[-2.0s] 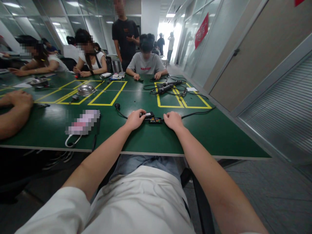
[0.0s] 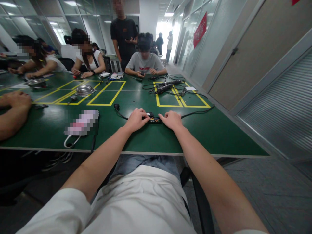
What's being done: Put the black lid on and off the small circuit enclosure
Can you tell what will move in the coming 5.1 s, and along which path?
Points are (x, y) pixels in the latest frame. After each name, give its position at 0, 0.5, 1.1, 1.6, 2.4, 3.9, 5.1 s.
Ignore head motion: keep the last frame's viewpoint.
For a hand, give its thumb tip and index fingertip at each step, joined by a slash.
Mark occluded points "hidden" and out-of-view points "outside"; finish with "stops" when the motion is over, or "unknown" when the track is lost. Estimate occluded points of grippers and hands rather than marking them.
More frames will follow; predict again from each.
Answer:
black plastic lid with white label: (148, 114) (147, 115) (155, 118) (155, 119) (148, 114) (156, 119) (147, 114)
left hand: (149, 118)/(148, 120) (146, 115)/(147, 114) (153, 119)/(156, 117) (153, 121)/(156, 118) (145, 115)/(144, 113) (154, 122)/(158, 120) (146, 114)/(141, 121)

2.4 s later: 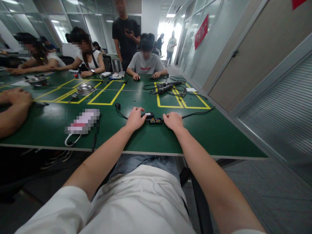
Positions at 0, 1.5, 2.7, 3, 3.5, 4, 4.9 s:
black plastic lid with white label: (148, 114) (156, 119) (148, 114) (147, 114) (148, 112) (156, 119) (147, 113)
left hand: (145, 115)/(144, 113) (154, 122)/(158, 120) (146, 114)/(141, 121) (146, 115)/(142, 116) (146, 115)/(149, 110) (154, 123)/(158, 119) (146, 116)/(142, 121)

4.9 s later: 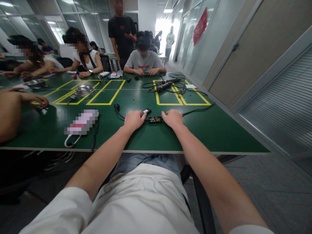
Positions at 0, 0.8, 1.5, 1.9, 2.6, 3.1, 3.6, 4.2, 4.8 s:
black plastic lid with white label: (146, 112) (146, 112) (147, 112) (147, 112) (145, 112) (156, 118) (151, 112) (147, 114) (147, 113)
left hand: (145, 114)/(142, 120) (146, 114)/(141, 119) (146, 114)/(140, 119) (145, 116)/(141, 121) (144, 116)/(145, 112) (153, 122)/(156, 119) (149, 115)/(150, 112) (148, 116)/(142, 116) (147, 113)/(144, 119)

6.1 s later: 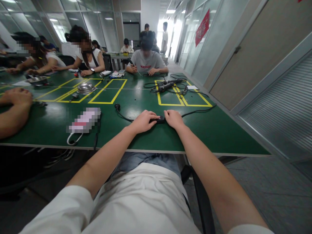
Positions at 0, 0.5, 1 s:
black plastic lid with white label: (156, 118) (149, 113) (150, 114)
left hand: (156, 121)/(160, 119) (147, 115)/(150, 112) (148, 114)/(144, 120)

